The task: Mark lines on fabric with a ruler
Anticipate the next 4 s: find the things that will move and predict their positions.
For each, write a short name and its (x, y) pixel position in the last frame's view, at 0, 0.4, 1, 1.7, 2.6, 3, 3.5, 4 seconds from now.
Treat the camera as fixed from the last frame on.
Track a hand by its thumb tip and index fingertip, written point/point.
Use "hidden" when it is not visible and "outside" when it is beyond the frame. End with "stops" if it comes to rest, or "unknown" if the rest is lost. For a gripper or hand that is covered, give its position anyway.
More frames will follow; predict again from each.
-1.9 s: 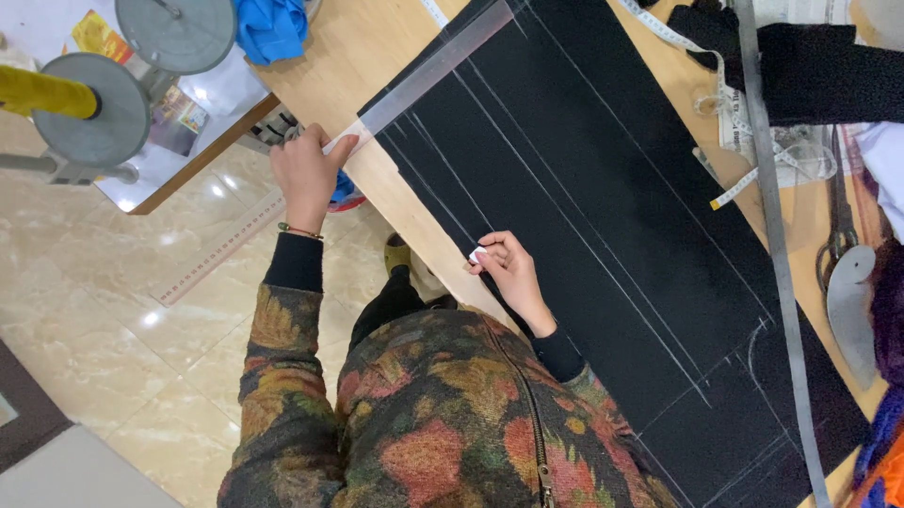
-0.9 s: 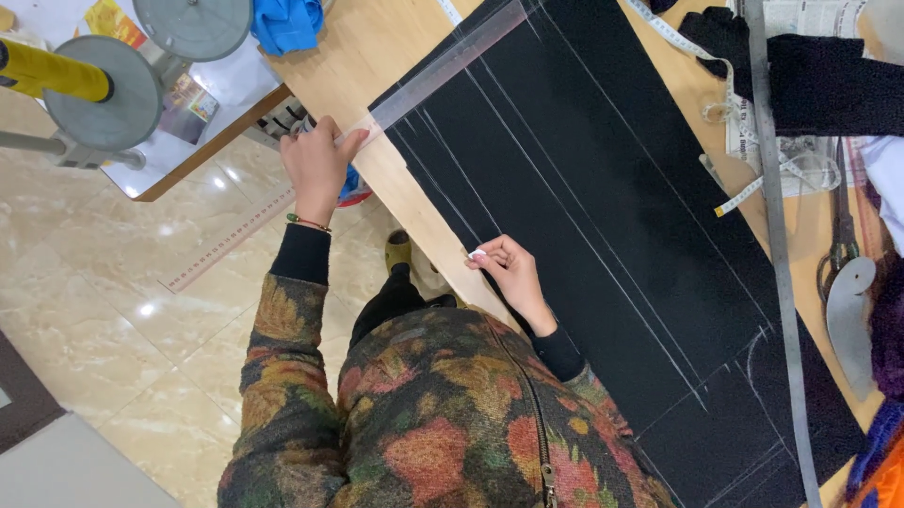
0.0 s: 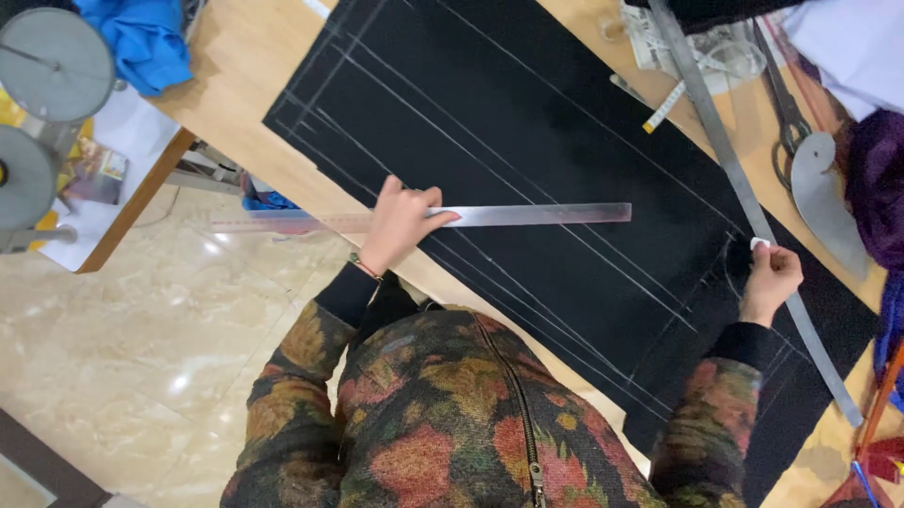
clear plastic ruler with red markings: (420, 219) (480, 262) (524, 287) (524, 285) (524, 285) (524, 285) (509, 281) (359, 247)
long steel ruler: (734, 176) (742, 192) (777, 248) (768, 199) (623, 184) (616, 183) (593, 175) (579, 166)
white tailor's chalk: (759, 244) (752, 259) (758, 255) (798, 260) (686, 239) stops
left hand: (460, 215)/(428, 214) (514, 273)/(489, 257) (548, 304)/(535, 287) (543, 257)/(535, 245) (449, 109)/(428, 85) (483, 151)/(462, 127) (497, 280)/(485, 254) (354, 229)/(336, 237)
right hand: (764, 241)/(766, 245) (753, 257)/(759, 261) (759, 251)/(765, 258) (799, 258)/(798, 261) (687, 237)/(686, 239) (686, 236)/(686, 237) stops

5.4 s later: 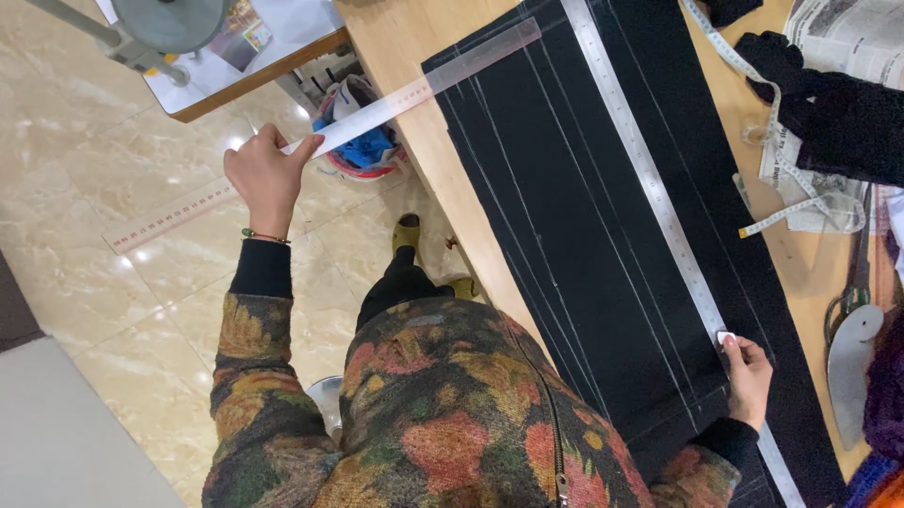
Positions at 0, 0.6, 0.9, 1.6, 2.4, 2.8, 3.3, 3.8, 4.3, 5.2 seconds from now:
clear plastic ruler with red markings: (331, 137) (331, 137) (334, 136) (336, 136) (335, 137) (338, 135) (342, 113) (346, 102) (358, 91) (384, 102)
long steel ruler: (674, 233) (672, 232) (672, 232) (672, 236) (671, 238) (669, 234) (735, 225) (805, 266) (766, 278) (777, 263)
white tailor's chalk: (725, 337) (725, 337) (725, 338) (725, 337) (719, 339) (723, 337) (776, 337) (808, 343) (775, 343) (689, 279)
left hand: (322, 132)/(280, 157) (322, 133)/(281, 158) (324, 134)/(281, 160) (324, 136)/(282, 160) (323, 137)/(282, 160) (319, 136)/(280, 162) (300, 127)/(284, 156) (303, 127)/(284, 165) (314, 138)/(308, 171) (351, 144)/(358, 149)
right hand: (727, 335)/(729, 337) (727, 335)/(729, 336) (727, 335)/(729, 335) (728, 335)/(728, 336) (721, 337)/(726, 335) (724, 335)/(724, 336) (778, 333)/(772, 337) (815, 338)/(807, 360) (779, 339)/(776, 340) (691, 281)/(697, 282)

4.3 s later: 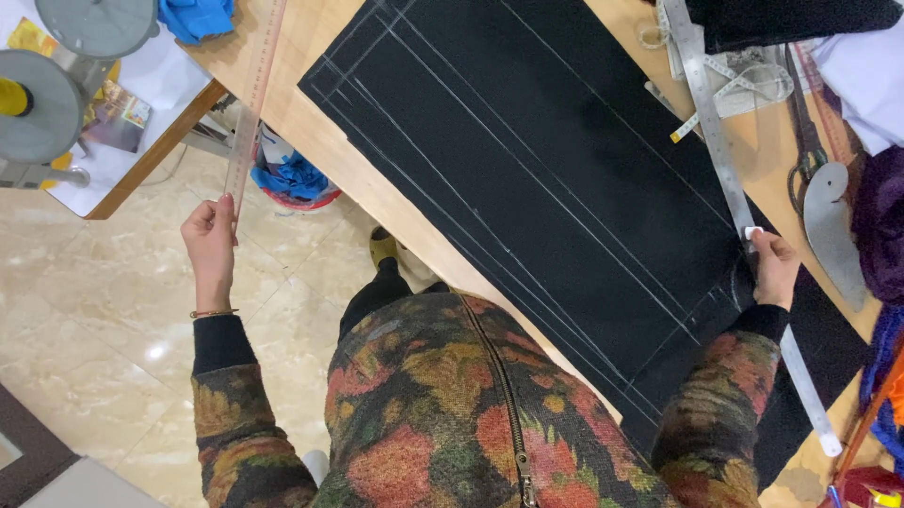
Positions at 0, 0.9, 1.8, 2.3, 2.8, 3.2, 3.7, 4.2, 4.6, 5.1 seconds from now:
clear plastic ruler with red markings: (247, 134) (278, 136) (388, 214) (388, 202) (276, 155) (253, 172) (249, 168) (246, 173) stops
long steel ruler: (726, 172) (735, 155) stops
white tailor's chalk: (753, 233) (643, 201) (436, 191) (429, 179) (424, 177) (413, 184) (411, 184) (411, 183) (409, 147) (377, 61)
left hand: (226, 193)/(232, 226) (263, 187)/(273, 188) (381, 221)/(375, 223) (376, 208)/(375, 216) (278, 157)/(262, 181) (269, 153)/(254, 172) (270, 154)/(255, 171) (269, 155)/(256, 172) (269, 155)/(256, 174) (267, 151)/(240, 175)
right hand: (755, 227)/(752, 230) (645, 202)/(651, 201) (435, 188)/(431, 192) (429, 176)/(425, 181) (424, 173)/(424, 182) (413, 179)/(415, 185) (411, 180)/(413, 185) (410, 180)/(411, 183) (409, 148)/(411, 140) (377, 58)/(372, 25)

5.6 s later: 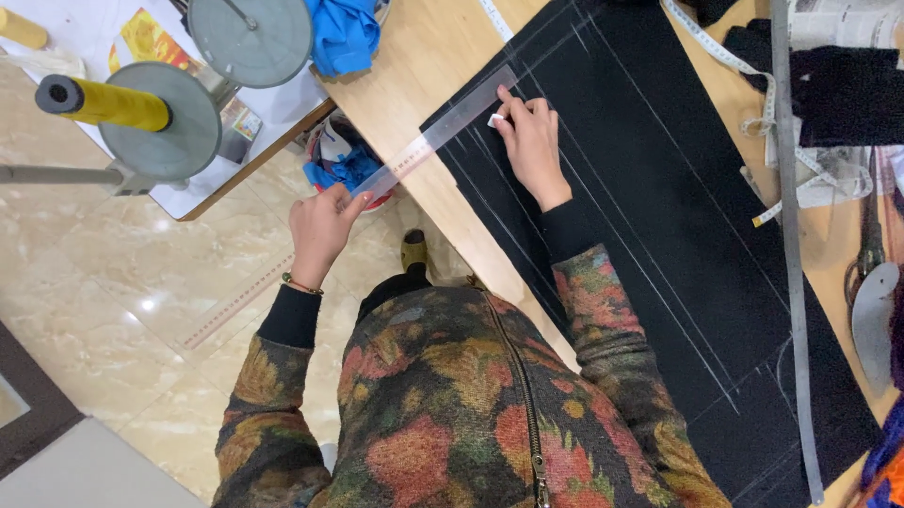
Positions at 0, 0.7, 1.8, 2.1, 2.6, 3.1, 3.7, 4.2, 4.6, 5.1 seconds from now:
clear plastic ruler with red markings: (353, 202) (355, 199) (358, 198) (361, 196) (362, 194) (361, 195) (360, 196) (366, 196) (415, 192) (442, 235)
white tailor's chalk: (496, 121) (496, 121) (525, 101) (535, 80) (529, 77) (526, 80) (525, 83) (540, 212) (524, 216) (569, 155)
left hand: (366, 192)/(340, 216) (367, 191)/(344, 213) (487, 101)/(508, 86) (485, 98)/(512, 81) (485, 97)/(512, 80) (489, 97)/(511, 80) (486, 99)/(512, 80) (470, 110)/(478, 80) (504, 163)/(502, 140) (461, 239)/(470, 209)
right hand: (497, 119)/(497, 116) (498, 118)/(500, 124) (530, 98)/(528, 103) (536, 77)/(539, 65) (530, 76)/(527, 78) (528, 78)/(525, 75) (543, 91)/(536, 98) (543, 212)/(541, 200) (528, 211)/(527, 209) (575, 152)/(572, 153)

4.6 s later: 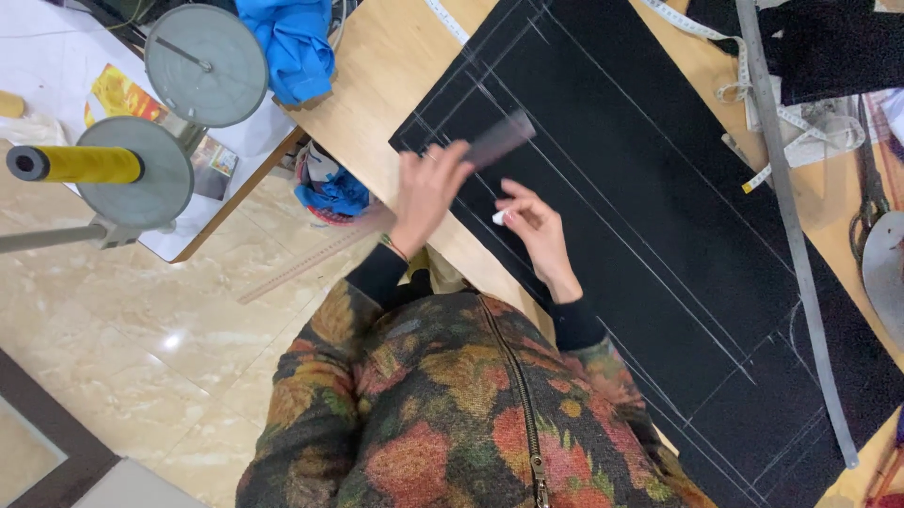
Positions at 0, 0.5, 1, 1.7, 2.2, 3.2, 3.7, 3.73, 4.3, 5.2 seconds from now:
clear plastic ruler with red markings: (388, 209) (421, 247) (378, 188) (382, 173) stops
white tailor's chalk: (500, 217) (537, 151) (534, 180) (533, 189) (531, 188) (518, 183) (452, 141) (450, 140) (445, 123) (443, 121)
left hand: (473, 168)/(467, 146) (441, 249)/(445, 218) (408, 166)/(412, 146) (408, 155)/(421, 133) (411, 150)/(425, 132) (413, 148)/(428, 131) (413, 149)/(425, 131) (413, 149)/(425, 131) (412, 148)/(425, 129) (394, 170)/(400, 150)
right hand: (503, 213)/(502, 211) (542, 147)/(539, 149) (541, 174)/(539, 176) (539, 183)/(538, 184) (537, 185)/(538, 185) (524, 180)/(525, 177) (451, 143)/(454, 132) (449, 141)/(452, 131) (443, 121)/(450, 123) (443, 119)/(450, 120)

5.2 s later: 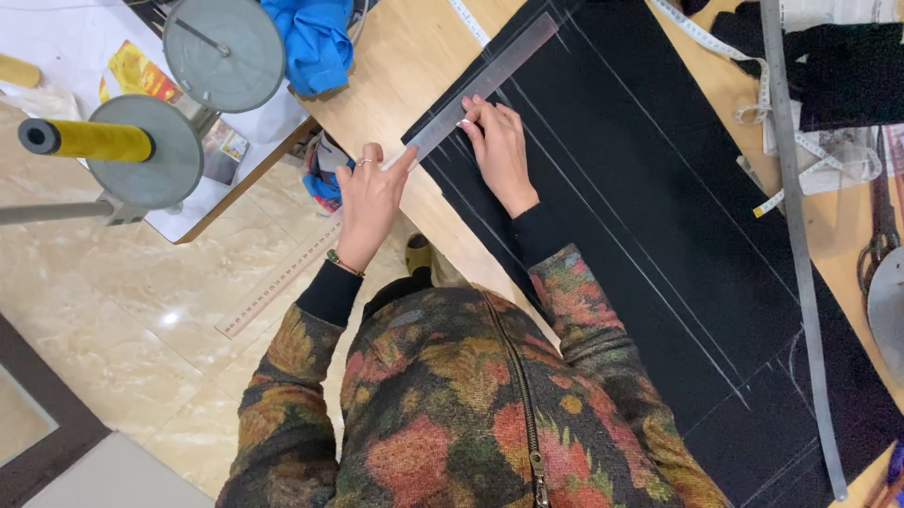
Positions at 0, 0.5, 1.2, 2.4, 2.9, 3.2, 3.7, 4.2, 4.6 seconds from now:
white tailor's chalk: (460, 124) (449, 141) (442, 144) (455, 143) (455, 144) (449, 143) (448, 145) (488, 119) (570, 47)
right hand: (461, 122)/(467, 124) (451, 139)/(453, 140) (442, 149)/(439, 144) (458, 146)/(457, 139) (454, 147)/(454, 135) (450, 146)/(449, 138) (447, 149)/(445, 142) (488, 118)/(489, 112) (576, 39)/(578, 46)

